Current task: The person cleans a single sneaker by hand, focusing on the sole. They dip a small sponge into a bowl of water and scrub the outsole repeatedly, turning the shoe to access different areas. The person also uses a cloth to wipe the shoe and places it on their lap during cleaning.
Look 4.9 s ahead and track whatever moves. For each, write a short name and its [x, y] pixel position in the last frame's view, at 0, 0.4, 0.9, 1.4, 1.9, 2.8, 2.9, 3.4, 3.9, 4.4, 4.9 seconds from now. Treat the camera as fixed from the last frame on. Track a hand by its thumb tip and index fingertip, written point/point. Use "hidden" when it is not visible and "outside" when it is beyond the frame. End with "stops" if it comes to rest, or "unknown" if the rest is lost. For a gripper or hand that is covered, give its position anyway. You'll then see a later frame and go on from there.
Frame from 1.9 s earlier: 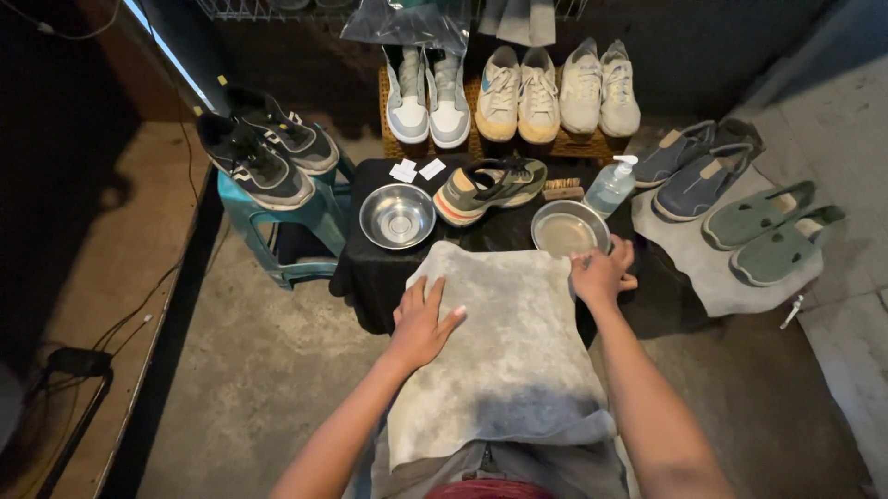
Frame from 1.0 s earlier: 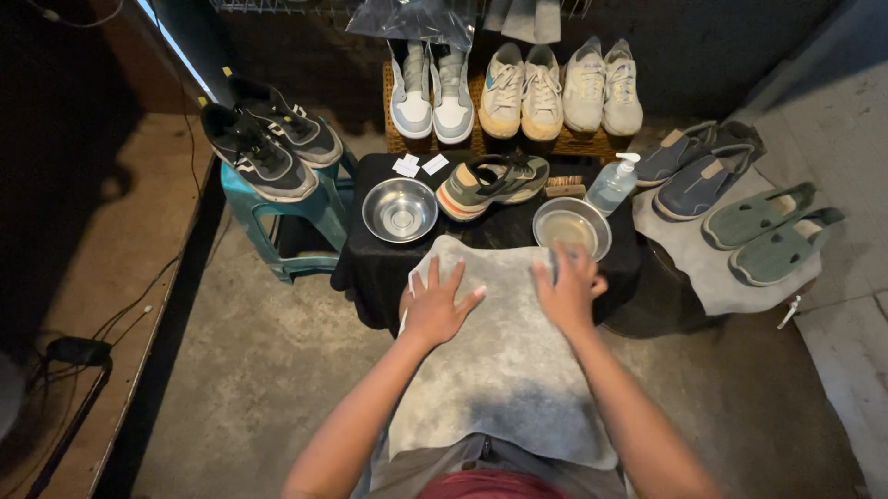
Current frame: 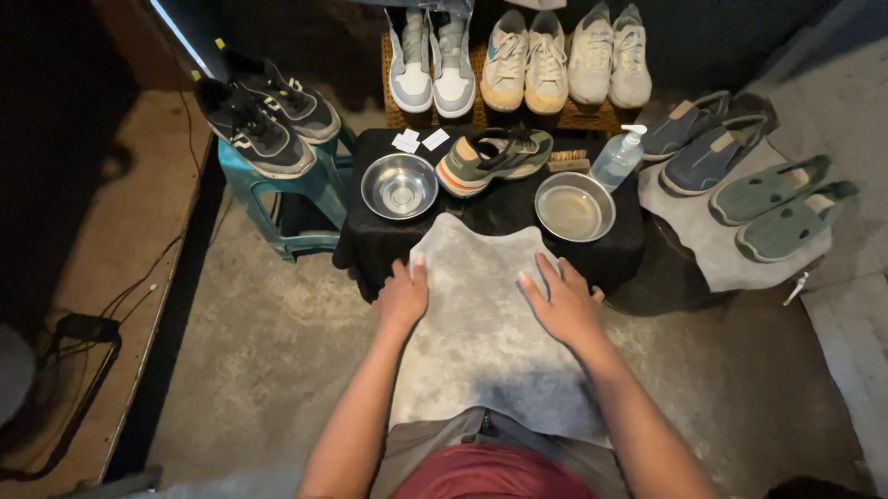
light grey cloth: [486, 327] [479, 326] [485, 334] [505, 317] [495, 324] [501, 328] stops
olive green sneaker with black and cream sole: [494, 159] [494, 159] [494, 159] [507, 151] [504, 132] [447, 209] [443, 212] [429, 238] [461, 283] [450, 299] [445, 298]
left hand: [421, 261]/[398, 261] [402, 263]/[390, 256] [476, 194]/[472, 158] [484, 172]/[475, 162] [475, 162]/[458, 162] [432, 251]/[424, 270] [431, 254]/[425, 274] [421, 272]/[432, 281] [408, 294]/[423, 323] [408, 321]/[425, 357] [412, 303]/[422, 274]
right hand: [521, 274]/[538, 256] [503, 292]/[528, 261] [434, 337]/[426, 284] [431, 358]/[416, 320] [431, 353]/[421, 326] [434, 372]/[443, 295] [439, 370]/[453, 287] [463, 369]/[469, 285] [492, 320]/[502, 241] [504, 302]/[512, 238] [475, 308]/[528, 257]

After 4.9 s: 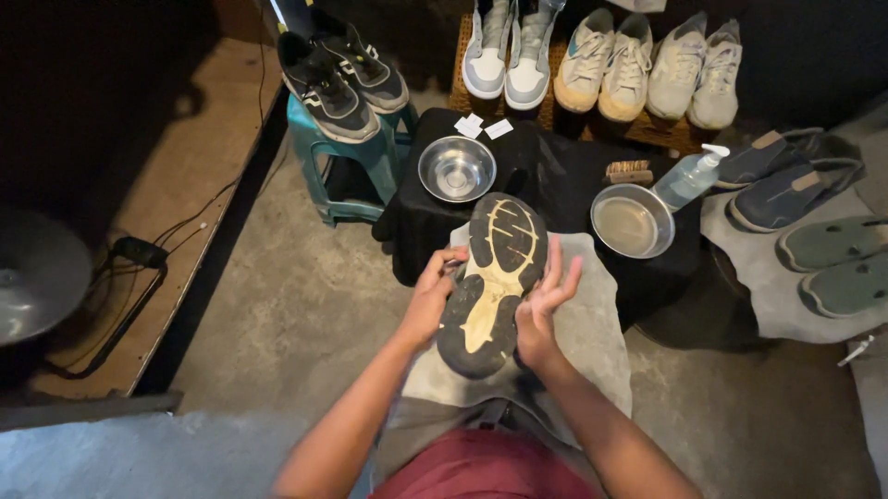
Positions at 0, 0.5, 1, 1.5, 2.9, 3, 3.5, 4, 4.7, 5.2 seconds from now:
olive green sneaker with black and cream sole: [491, 286] [485, 280] [493, 261] [493, 254] [500, 248] [499, 255] [496, 267] [491, 268] [491, 262] [492, 258]
dark rectangular scrubbing brush: [515, 182] [515, 182] [515, 182] [515, 182] [583, 155] [623, 163] [655, 191] [633, 206] [626, 213] [619, 216]
left hand: [455, 284]/[470, 258] [435, 242]/[450, 246] [436, 365]/[455, 256] [520, 340]/[435, 245] [522, 346]/[458, 257] [519, 349]/[457, 264] [505, 355]/[446, 274] [506, 349]/[448, 272] stops
right hand: [523, 300]/[586, 260] [522, 316]/[577, 261] [525, 309]/[570, 261] [523, 299]/[568, 251] [570, 160]/[591, 143] [611, 159]/[636, 157] [630, 198]/[657, 173] [607, 218]/[630, 201] [613, 237]/[617, 200] [611, 243]/[615, 200]

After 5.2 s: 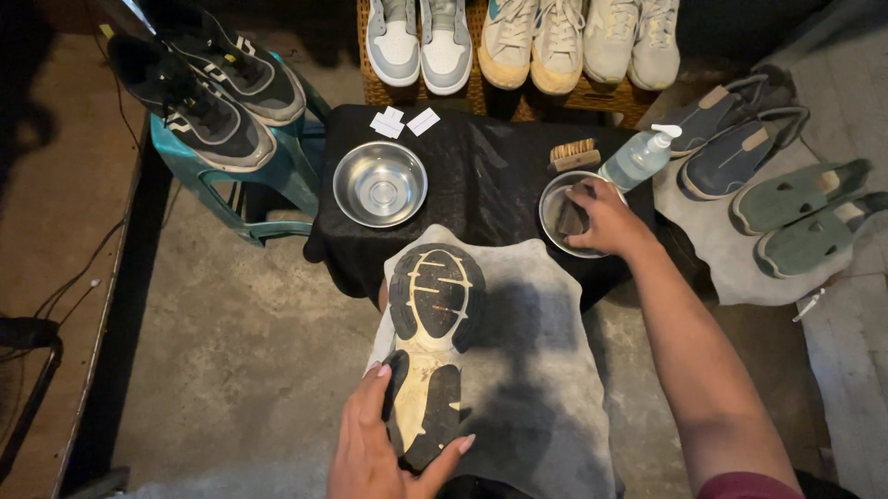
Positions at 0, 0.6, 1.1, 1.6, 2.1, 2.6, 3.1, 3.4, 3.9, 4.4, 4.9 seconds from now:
olive green sneaker with black and cream sole: [430, 352] [429, 352] [430, 354] [430, 357] [434, 360] [431, 371] [430, 376] [431, 376] [429, 373] [433, 366] [433, 365]
dark rectangular scrubbing brush: [573, 215] [572, 215] [573, 215] [578, 214] [597, 201] [612, 186] [618, 179] [614, 182] [604, 201] [603, 198] [613, 187]
right hand: [567, 244]/[565, 193] [570, 244]/[570, 191] [571, 244]/[570, 191] [575, 243]/[575, 187] [596, 233]/[602, 160] [613, 224]/[625, 139] [618, 217]/[638, 121] [613, 221]/[638, 121] [590, 225]/[609, 163] [595, 222]/[601, 167] [586, 201]/[626, 151]

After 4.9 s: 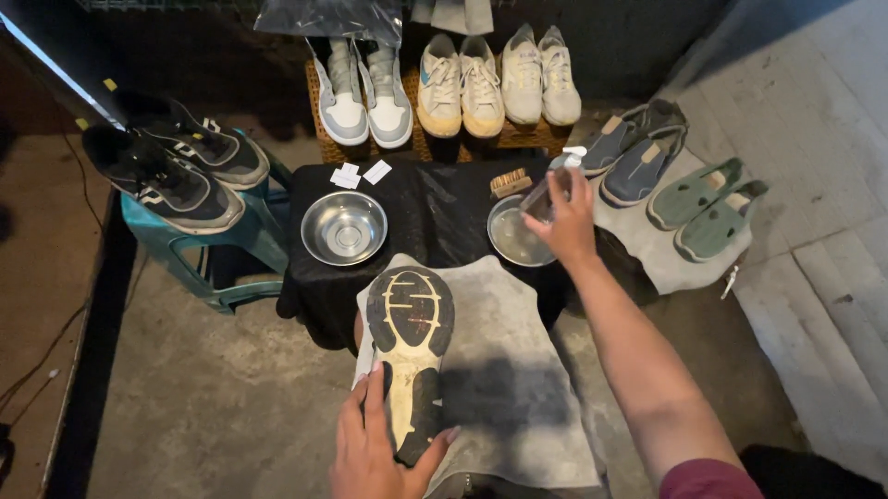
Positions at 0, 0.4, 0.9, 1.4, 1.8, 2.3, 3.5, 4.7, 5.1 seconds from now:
dark rectangular scrubbing brush: [541, 198] [528, 204] [533, 217] [534, 226] [541, 232] [548, 220] [544, 214] [545, 213] [536, 212]
right hand: [526, 217]/[547, 170] [523, 227]/[524, 181] [527, 232]/[539, 193] [534, 249]/[530, 207] [539, 256]/[544, 214] [540, 238]/[553, 198] [526, 228]/[551, 189] [529, 218]/[553, 196] [532, 211]/[542, 196]

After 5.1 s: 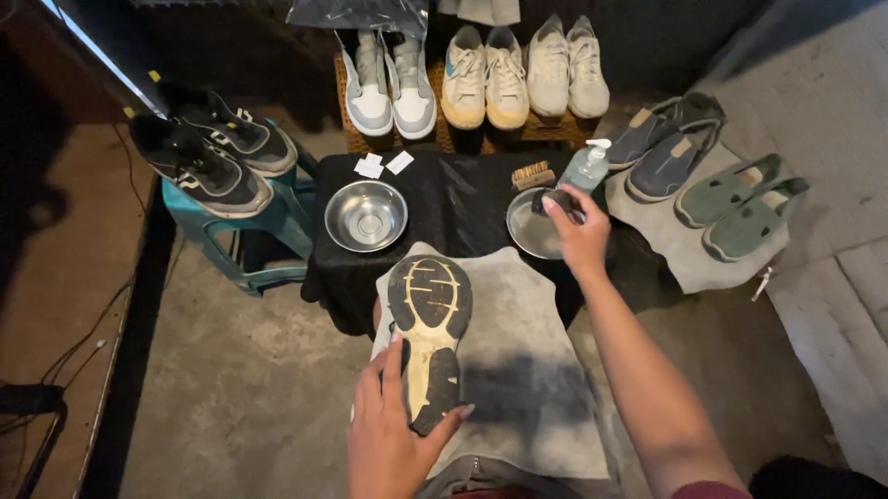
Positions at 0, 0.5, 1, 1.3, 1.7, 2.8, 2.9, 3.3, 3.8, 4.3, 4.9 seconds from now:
olive green sneaker with black and cream sole: [429, 344] [422, 343] [415, 360] [420, 357] [424, 360] [427, 359] [428, 360] [423, 362] stops
dark rectangular scrubbing brush: [552, 202] [475, 272] [440, 322] [441, 331] [446, 330] [444, 366] [458, 321] [439, 343] [426, 380] [420, 399] [454, 326]
left hand: [469, 407]/[397, 337] [462, 414]/[380, 351] [463, 441]/[368, 379] [469, 441]/[378, 381] [473, 434]/[373, 393] [469, 431]/[365, 398] [471, 435]/[365, 400] [474, 429]/[372, 404] [468, 431]/[383, 419] [463, 420]/[370, 420] [478, 432]/[375, 420]
right hand: [548, 201]/[559, 186] [492, 265]/[473, 249] [428, 353]/[430, 296] [429, 368]/[430, 309] [430, 359]/[437, 306] [431, 418]/[426, 354] [439, 349]/[449, 298] [416, 371]/[432, 319] [405, 412]/[414, 356] [394, 439]/[405, 376] [433, 351]/[448, 310]

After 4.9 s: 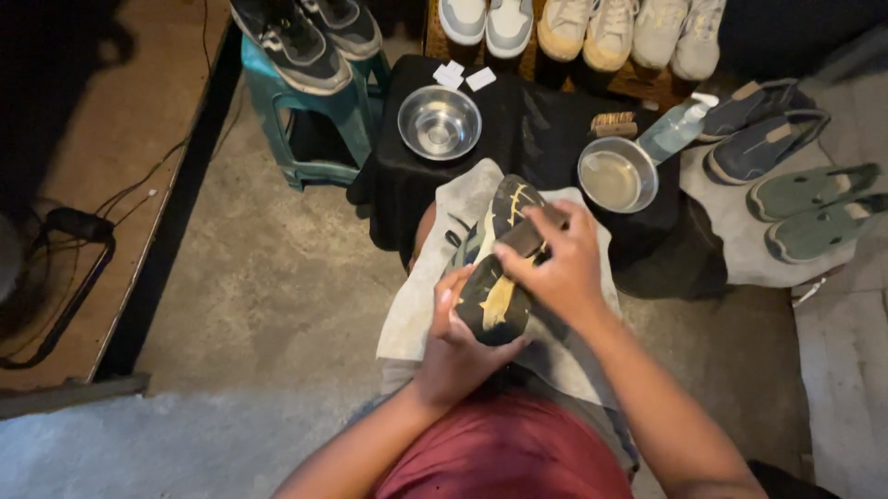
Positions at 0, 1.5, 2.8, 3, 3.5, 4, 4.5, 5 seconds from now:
olive green sneaker with black and cream sole: [498, 259] [501, 263] [508, 273] [518, 270] [509, 268] [500, 267] [502, 259] [505, 262]
dark rectangular scrubbing brush: [529, 233] [516, 263] [531, 268] [514, 314] [524, 267] [520, 244] [503, 263] [493, 294]
left hand: [527, 334]/[449, 289] [525, 341]/[444, 290] [526, 341]/[473, 294] [516, 335]/[471, 288] [523, 342]/[453, 273] [517, 339]/[433, 272] [517, 339]/[445, 279] [513, 335]/[435, 276]
right hand: [500, 253]/[528, 215] [494, 282]/[515, 239] [508, 278]/[539, 243] [482, 343]/[512, 288] [503, 283]/[529, 241] [495, 259]/[525, 221] [472, 281]/[503, 238] [463, 323]/[488, 268]

